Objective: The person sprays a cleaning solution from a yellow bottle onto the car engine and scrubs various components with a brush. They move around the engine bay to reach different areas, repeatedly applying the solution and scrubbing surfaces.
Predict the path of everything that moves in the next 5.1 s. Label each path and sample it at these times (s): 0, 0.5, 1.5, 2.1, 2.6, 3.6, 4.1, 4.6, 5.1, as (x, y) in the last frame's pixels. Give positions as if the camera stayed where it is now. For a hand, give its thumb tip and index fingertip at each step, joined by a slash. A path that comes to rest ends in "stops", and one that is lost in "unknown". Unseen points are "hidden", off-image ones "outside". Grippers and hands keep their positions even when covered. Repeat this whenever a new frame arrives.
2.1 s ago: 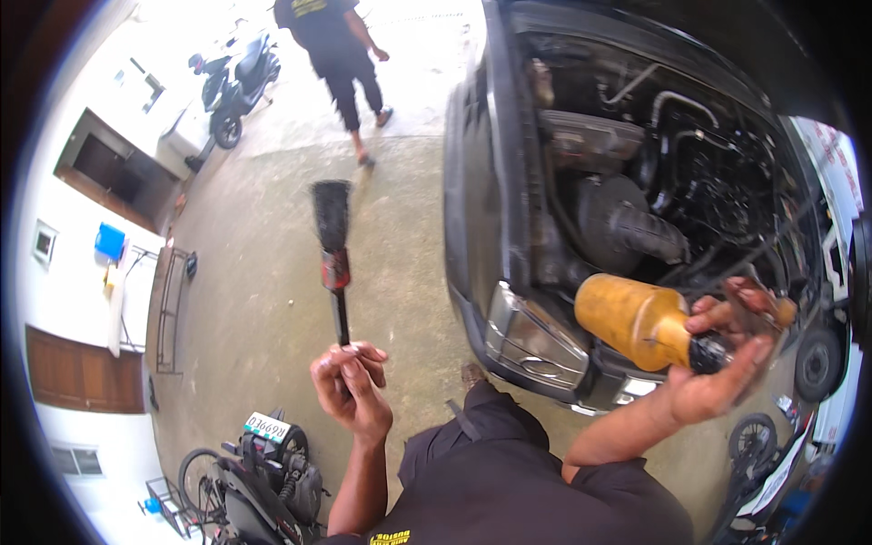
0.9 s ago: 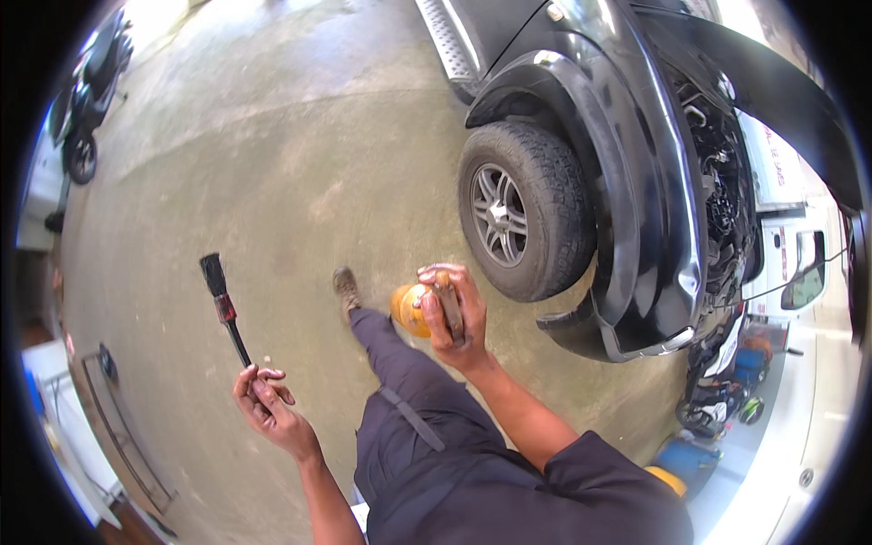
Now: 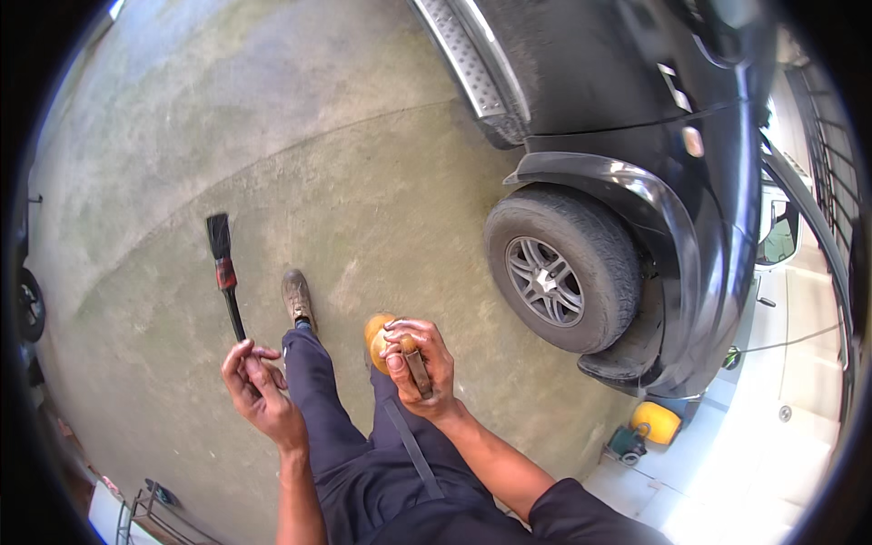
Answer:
yellow spray bottle: (386, 343) (325, 235) (591, 290) (713, 466) (751, 382) (738, 331) (745, 335) (741, 335) (741, 322)
black detailing brush with red collar: (228, 282) (257, 229) (424, 179) (782, 314) (775, 262) (741, 234) (728, 224) stops
left hand: (253, 366)/(248, 344) (272, 270)/(268, 259) (397, 262)/(389, 210) (769, 325)/(779, 310) (775, 259)/(772, 251) (722, 234)/(722, 231) (726, 225)/(726, 221) stops
right hand: (390, 353)/(391, 339) (329, 244)/(333, 235) (595, 301)/(598, 285) (733, 452)/(732, 444) (777, 350)/(772, 349) (745, 286)/(742, 290) (750, 295)/(749, 299) (745, 292)/(742, 297) (747, 286)/(744, 292)

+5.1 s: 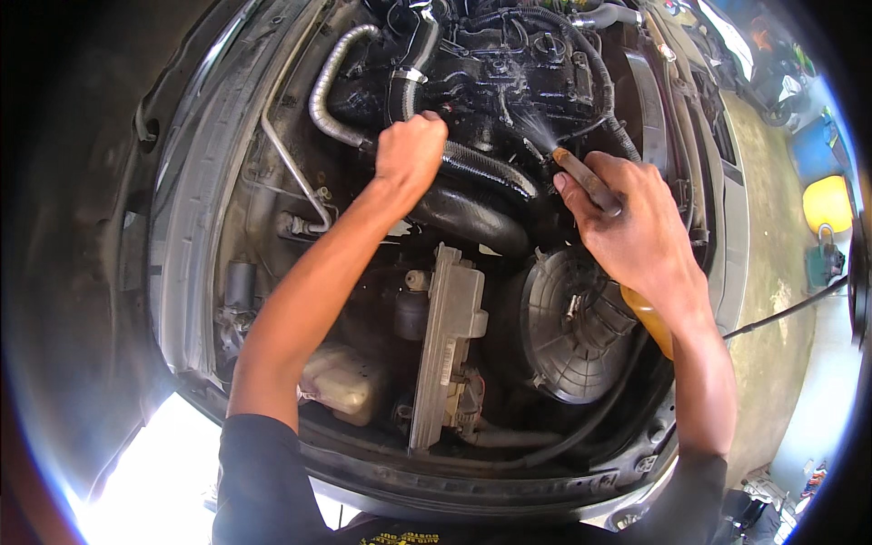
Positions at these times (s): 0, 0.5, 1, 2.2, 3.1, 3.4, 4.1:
yellow spray bottle: (643, 304) (640, 302) (642, 292) (622, 255) (614, 251) (617, 244) (534, 227)
black detailing brush with red collar: (446, 115) (454, 115) (421, 85) (385, 141) (377, 144) (380, 137) (388, 119)
left hand: (429, 138)/(426, 131) (442, 141)/(441, 134) (391, 96)/(384, 97) (381, 146)/(375, 151) (372, 143)/(371, 153) (397, 158)/(396, 156) (381, 141)/(387, 152)
right hand: (560, 181)/(586, 188) (572, 184)/(588, 177) (560, 168)/(582, 158) (523, 142)/(555, 151) (496, 138)/(516, 123) (502, 142)/(536, 131) (397, 137)/(427, 108)

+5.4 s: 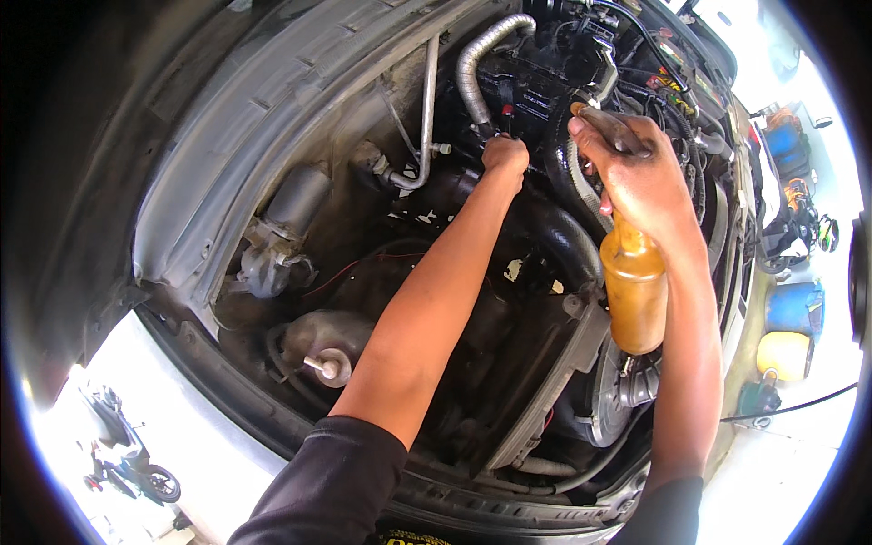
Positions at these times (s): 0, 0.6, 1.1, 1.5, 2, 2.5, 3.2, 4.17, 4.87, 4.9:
yellow spray bottle: (632, 262) (631, 253) (627, 253) (623, 246) (611, 238) (618, 245) (600, 246) (598, 236) (605, 240) (606, 242)
black detailing brush with red collar: (507, 116) (510, 110) (507, 96) (505, 101) (502, 108) (489, 86) hidden (469, 118) stops
left hand: (511, 143)/(515, 150) (521, 141)/(524, 148) (509, 113)/(526, 130) (507, 127)/(519, 129) (514, 128)/(516, 135) (485, 116)/(485, 132) (461, 144)/(459, 159) (466, 138)/(463, 153) stops
right hand: (569, 119)/(577, 134) (579, 116)/(584, 109) (566, 121)/(574, 116) (564, 117)/(570, 116) (549, 115)/(557, 120) (570, 119)/(577, 126) (533, 126)/(546, 138) (517, 114)/(531, 119) (532, 110)/(545, 117) (534, 113)/(547, 119)

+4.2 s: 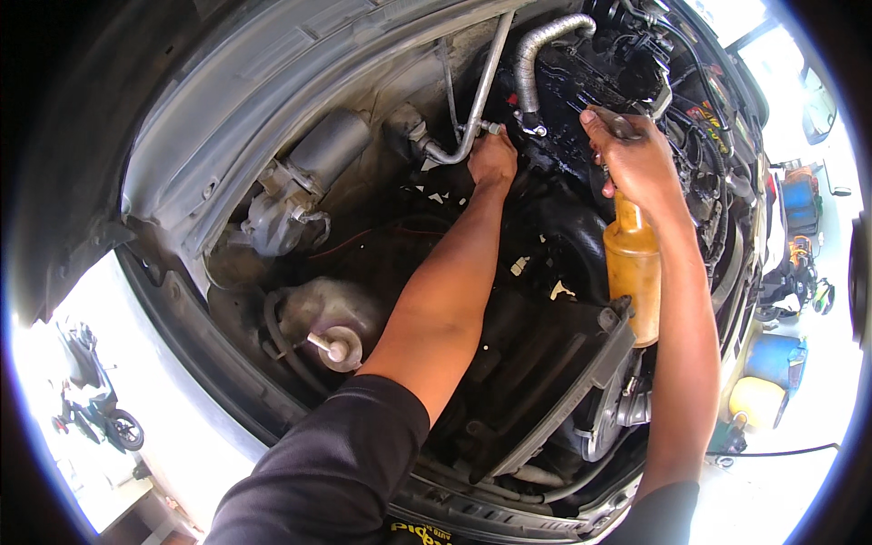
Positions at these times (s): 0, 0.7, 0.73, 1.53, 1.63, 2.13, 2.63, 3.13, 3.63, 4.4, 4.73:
yellow spray bottle: (632, 252) (636, 258) (637, 260) (636, 260) (638, 260) (653, 275) (679, 391) (607, 433) (621, 445) (619, 444) (638, 475)
black detailing brush with red collar: (511, 105) (508, 105) (510, 104) (506, 106) (506, 106) (510, 125) (670, 147) (692, 303) hidden hidden (736, 343)
left hand: (504, 124)/(496, 139) (500, 120)/(488, 135) (502, 118)/(490, 134) (503, 116)/(503, 134) (504, 119)/(502, 138) (516, 144)/(514, 156) (642, 162)/(631, 139) (665, 321)/(662, 312) (667, 402)/(668, 326) (686, 403)/(688, 340) (707, 439)/(728, 394)
right hand: (580, 112)/(587, 120) (594, 111)/(600, 122) (595, 115)/(601, 124) (603, 122)/(603, 125) (606, 123)/(607, 126) (650, 139)/(641, 143) (763, 284)/(747, 261) (685, 330)/(682, 295) (728, 384)/(677, 318) (675, 350)/(687, 330) (731, 347)/(738, 339)

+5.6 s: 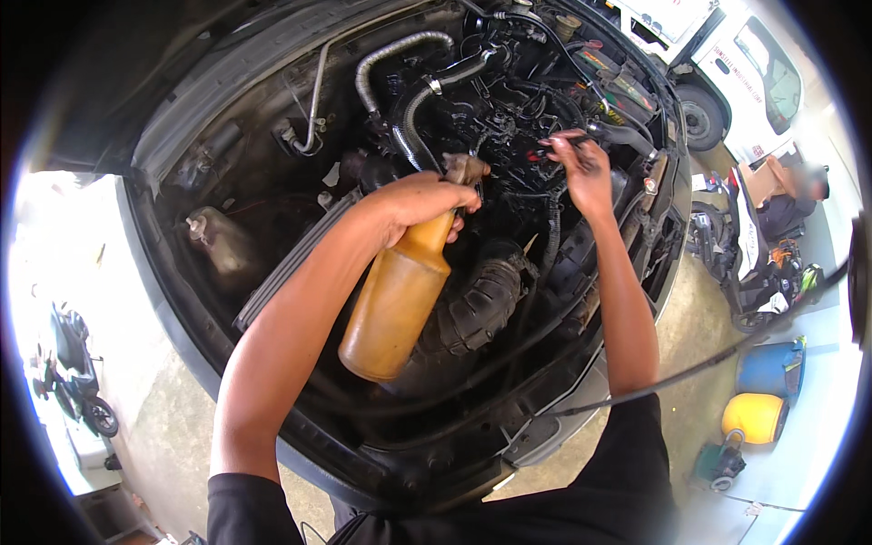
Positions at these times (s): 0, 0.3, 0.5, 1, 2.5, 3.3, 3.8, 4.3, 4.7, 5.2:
yellow spray bottle: (407, 274) (417, 249) (430, 246) (418, 264) (399, 311) (399, 309) (398, 308) (393, 304) (397, 305) (400, 303)
black detailing brush with red collar: (545, 153) (532, 159) (538, 156) (531, 157) (530, 216) (532, 216) (523, 220) (506, 230) (528, 163) (542, 157)
left hand: (475, 204)/(466, 210) (488, 190)/(475, 198) (499, 187)/(485, 194) (488, 186)/(478, 202) (461, 222)/(453, 230) (462, 221)/(451, 232) (457, 221)/(451, 229) (454, 213)/(447, 224) (457, 212)/(449, 222) (456, 203)/(456, 199)
right hand: (558, 140)/(553, 141) (529, 151)/(529, 151) (531, 155)/(536, 156) (535, 165)/(534, 161) (518, 208)/(518, 210) (516, 212)/(516, 216) (507, 206)/(511, 214) (500, 214)/(500, 216) (528, 160)/(535, 159) (531, 163)/(534, 164)

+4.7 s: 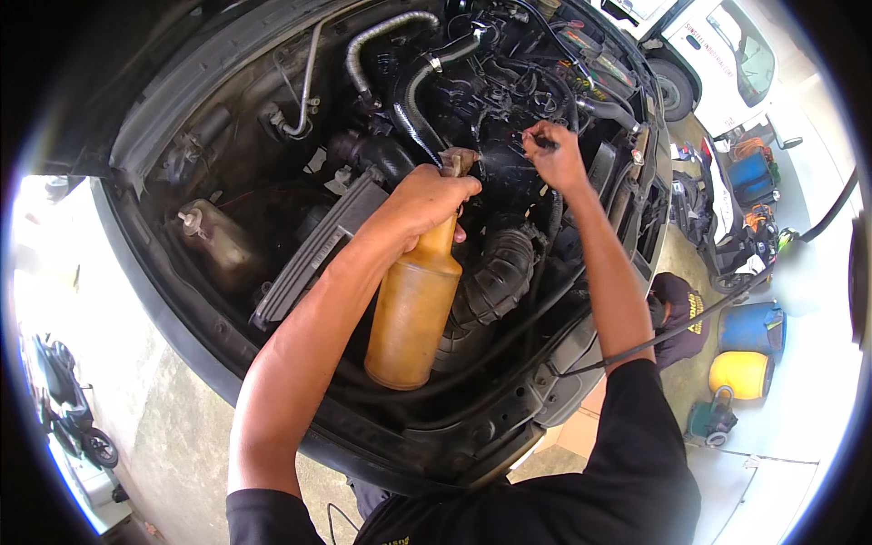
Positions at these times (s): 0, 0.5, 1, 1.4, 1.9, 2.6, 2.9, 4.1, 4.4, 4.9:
yellow spray bottle: (421, 281) (423, 278) (425, 275) (424, 272) (422, 274) (422, 275) (423, 273) (426, 259) (426, 261) (432, 263)
black detailing brush with red collar: (527, 138) (542, 132) (538, 136) (528, 127) (529, 159) (514, 153) (519, 155) (531, 120) (520, 112) (532, 124)
left hand: (477, 185)/(467, 195) (478, 175)/(472, 173) (477, 170)/(468, 168) (473, 163)/(466, 172) (472, 166)/(467, 172) (471, 167)/(459, 176) (471, 163)/(464, 156) (462, 144)/(451, 128) (463, 147)/(454, 150) (464, 149)/(460, 162)
right hand: (527, 135)/(533, 134) (532, 137)/(534, 138) (526, 142)/(531, 138) (520, 136)/(521, 137) (518, 157)/(519, 156) (513, 160)/(512, 155) (517, 162)/(516, 158) (527, 115)/(535, 122) (515, 113)/(527, 117) (519, 112)/(528, 119)

